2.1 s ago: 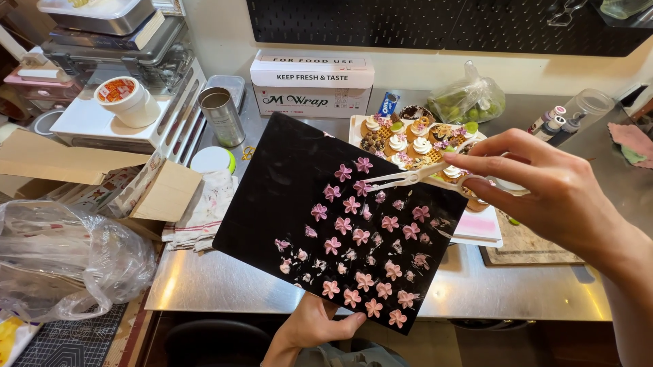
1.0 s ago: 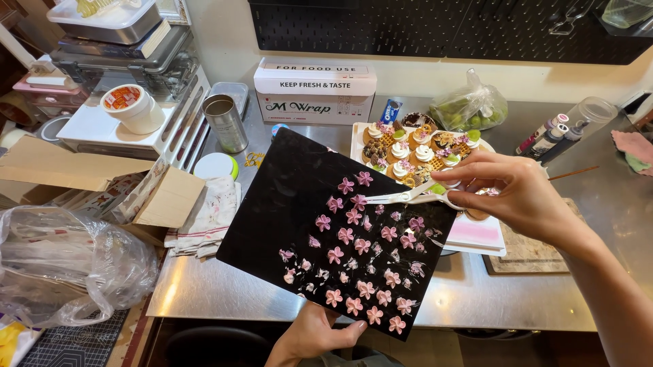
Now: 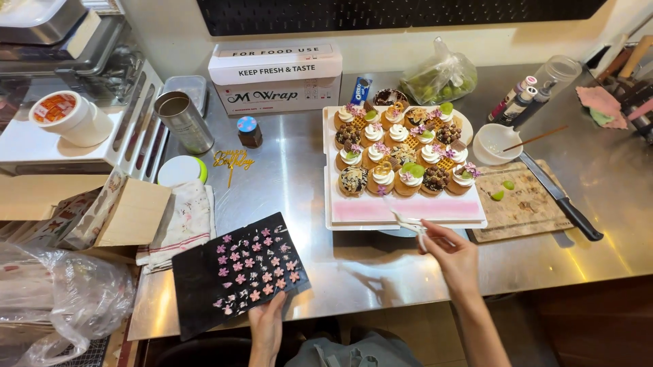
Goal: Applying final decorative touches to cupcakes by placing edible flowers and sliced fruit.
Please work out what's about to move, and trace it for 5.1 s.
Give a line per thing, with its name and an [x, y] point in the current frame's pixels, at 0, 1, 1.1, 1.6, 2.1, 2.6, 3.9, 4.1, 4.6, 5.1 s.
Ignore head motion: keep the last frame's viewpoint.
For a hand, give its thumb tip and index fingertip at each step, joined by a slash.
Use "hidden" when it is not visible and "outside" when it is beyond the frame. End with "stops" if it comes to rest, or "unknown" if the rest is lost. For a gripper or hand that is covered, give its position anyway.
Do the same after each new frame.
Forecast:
black board of piped flowers: [241, 275] [293, 255] [293, 255] [293, 255] [293, 255] [293, 255] [293, 255] [293, 255] [298, 258] [262, 321]
white flower lifter scissors: [406, 222] [395, 225] [395, 222] [394, 214] [392, 214] [392, 211] [497, 251] [502, 258] [386, 261] [394, 276]
purple piped flower: [382, 190] [371, 193] [373, 189] [371, 182] [373, 184] [372, 184] [368, 175] stops
left hand: [284, 294]/[264, 275] [337, 301]/[336, 289] [336, 294]/[338, 290] [328, 230]/[329, 222] [335, 239]/[337, 225] [336, 240]/[337, 224] [231, 283]/[223, 277] [241, 290]/[230, 283] [248, 278]/[238, 277] [197, 330]/[218, 327]
right hand: [419, 238]/[423, 220] [406, 240]/[411, 225] [408, 236]/[412, 221] [408, 228]/[413, 213] [407, 229]/[411, 217] [409, 232]/[414, 215] [487, 255]/[477, 248] [486, 261]/[479, 261] [380, 269]/[381, 270] [392, 295]/[396, 286]

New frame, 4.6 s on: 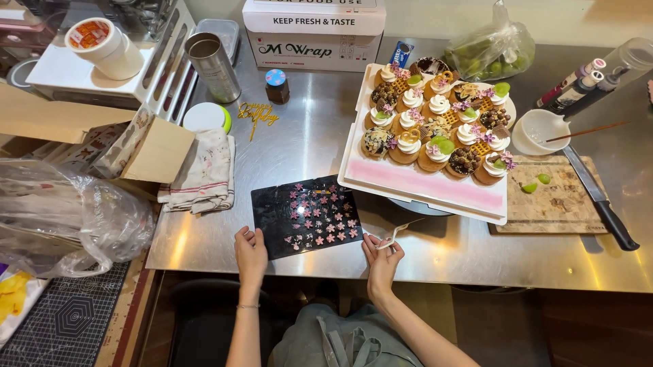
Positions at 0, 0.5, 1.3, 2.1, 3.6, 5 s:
black board of piped flowers: [306, 217] [264, 268] [278, 148] [298, 141] [245, 203] [284, 217]
white flower lifter scissors: [394, 236] [400, 251] [387, 204] [378, 181] [478, 170] [467, 124]
pink-purple piped flower: hidden hidden [320, 156] [334, 153] [436, 159] [422, 129]
left hand: [256, 230]/[247, 228] [202, 268]/[223, 269] [297, 245]/[297, 222] [309, 238]/[313, 234] [252, 243]/[242, 225] [284, 251]/[276, 243]
right hand: [387, 242]/[388, 243] [394, 268]/[401, 261] [418, 232]/[422, 204] [409, 207]/[414, 176] [505, 185]/[503, 162] [494, 133]/[487, 111]

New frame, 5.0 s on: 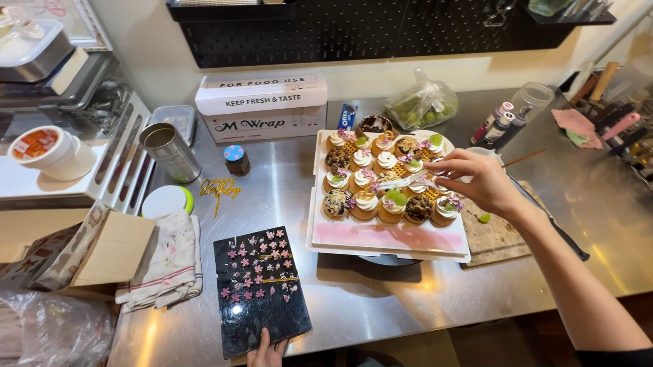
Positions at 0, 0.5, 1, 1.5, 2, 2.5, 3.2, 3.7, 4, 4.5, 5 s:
black board of piped flowers: [260, 291] [269, 277] [271, 272] stops
white flower lifter scissors: [412, 178] [464, 198] [481, 200] [465, 172] [432, 135] [423, 138] [418, 139] [417, 138] [420, 135] [477, 85] [478, 149]
cake turntable: [390, 260] [390, 260] [390, 260] [390, 260] [379, 252] [379, 249] [377, 254] [377, 254] [377, 254] [387, 257] [397, 264]
pink-purple piped flower: [375, 187] [426, 188] [443, 187] [425, 170] [411, 155] [406, 165] [404, 167] [404, 165] [405, 165] [394, 159] [394, 159]
left hand: [264, 329]/[254, 321] [271, 314]/[283, 319] [282, 316]/[293, 320] [313, 260]/[317, 251] [313, 247]/[313, 234] [318, 243]/[314, 231] [320, 246]/[315, 232] [327, 245]/[317, 233] [329, 246]/[317, 234] [329, 256]/[319, 244] [339, 278]/[330, 268]
right hand: [436, 183]/[426, 166] [496, 213]/[493, 190] [509, 219]/[509, 195] [493, 181]/[487, 162] [454, 123]/[438, 117] [438, 124]/[420, 121] [429, 126]/[411, 127] [430, 127]/[413, 125] [436, 118]/[418, 118] [509, 84]/[495, 65] [493, 172]/[492, 156]

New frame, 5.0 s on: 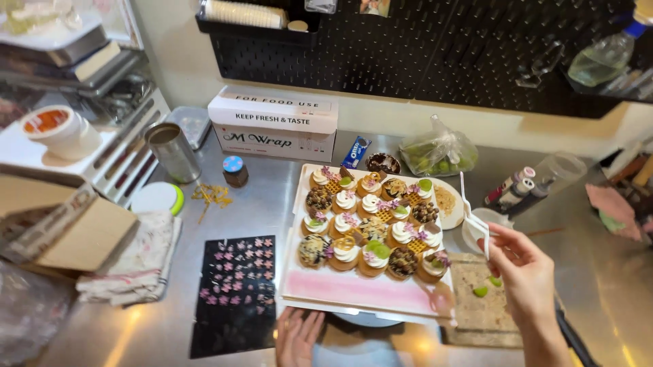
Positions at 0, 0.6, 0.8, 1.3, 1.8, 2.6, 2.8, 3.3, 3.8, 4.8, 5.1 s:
black board of piped flowers: [236, 294] [236, 294] [236, 294] [236, 294] [236, 294] [236, 294] [236, 294] [227, 296] [219, 315] stops
white flower lifter scissors: [471, 215] [423, 356] outside outside outside outside outside [280, 331] [288, 335] [297, 314] [297, 302]
left hand: [296, 320]/[292, 306] [269, 324]/[276, 302] [265, 333]/[260, 308] outside outside outside outside outside/[190, 355] outside/[173, 364] stops
right hand: [482, 245]/[485, 226] outside outside outside outside outside outside [292, 348]/[297, 335] [300, 346]/[301, 328] [310, 325]/[313, 305] [307, 317]/[316, 298]

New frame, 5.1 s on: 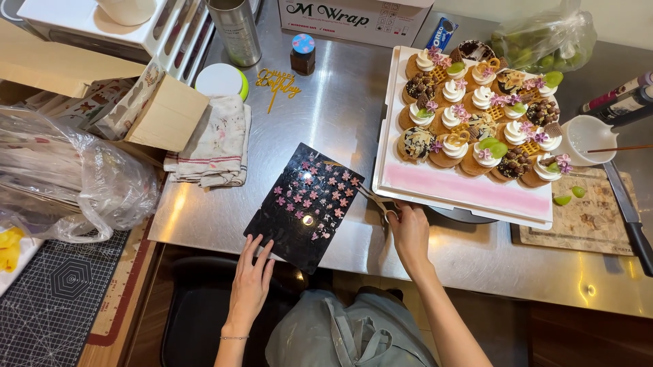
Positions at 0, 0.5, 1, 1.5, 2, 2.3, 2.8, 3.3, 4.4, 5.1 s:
white flower lifter scissors: [379, 201] [376, 201] [410, 254] [520, 145] [514, 124] [515, 124] [513, 125] outside outside [402, 277]
white tray of cupcakes: [466, 136] [466, 136] [466, 136] [466, 136] [466, 136] [466, 136] [466, 136] [466, 136] [448, 147] [466, 139]
cake turntable: [461, 216] [461, 216] [461, 216] [461, 216] [461, 216] [461, 216] [461, 216] [461, 216] [462, 229] [468, 222]
pale pink piped flower: [355, 181] [353, 182] [385, 224] [470, 149] [465, 144] [464, 145] [460, 149] stops
left hand: [272, 263]/[272, 241] [271, 263]/[272, 242] [270, 261]/[272, 242] [271, 257]/[271, 240] [292, 278]/[286, 261] [299, 280]/[293, 263] [297, 276]/[294, 260] [303, 239]/[307, 229] [407, 250]/[398, 228] [367, 225]/[371, 214]
right hand: [390, 214]/[398, 199] [386, 211]/[391, 199] [425, 266]/[427, 249] [555, 150]/[543, 126] [547, 126]/[527, 109] [546, 124]/[525, 112] [567, 126]/[527, 113] outside outside [413, 293]/[418, 278]

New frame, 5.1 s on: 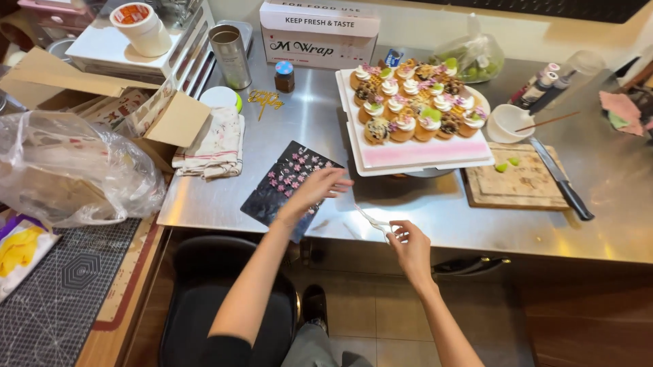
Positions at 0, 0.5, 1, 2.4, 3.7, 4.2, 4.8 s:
white flower lifter scissors: [377, 224] [355, 194] [351, 189] [488, 174] [491, 60] [438, 46] [453, 43]
cake turntable: [421, 172] [421, 172] [421, 172] [420, 168] [429, 159] stops
pale pink piped flower: hidden [331, 175] [332, 176] [468, 141] [462, 56] [420, 62] [424, 41]
left hand: [342, 171]/[346, 171] [262, 218]/[256, 213] [263, 220]/[256, 213] [358, 151]/[353, 146] [349, 161]/[348, 153] [349, 166]/[351, 159] [350, 160]/[349, 152]
right hand: [388, 236]/[391, 224] [368, 202]/[369, 191] [363, 195]/[365, 184] [499, 193]/[504, 173] [510, 71]/[511, 49] [450, 49]/[442, 37] [473, 46]/[468, 32]

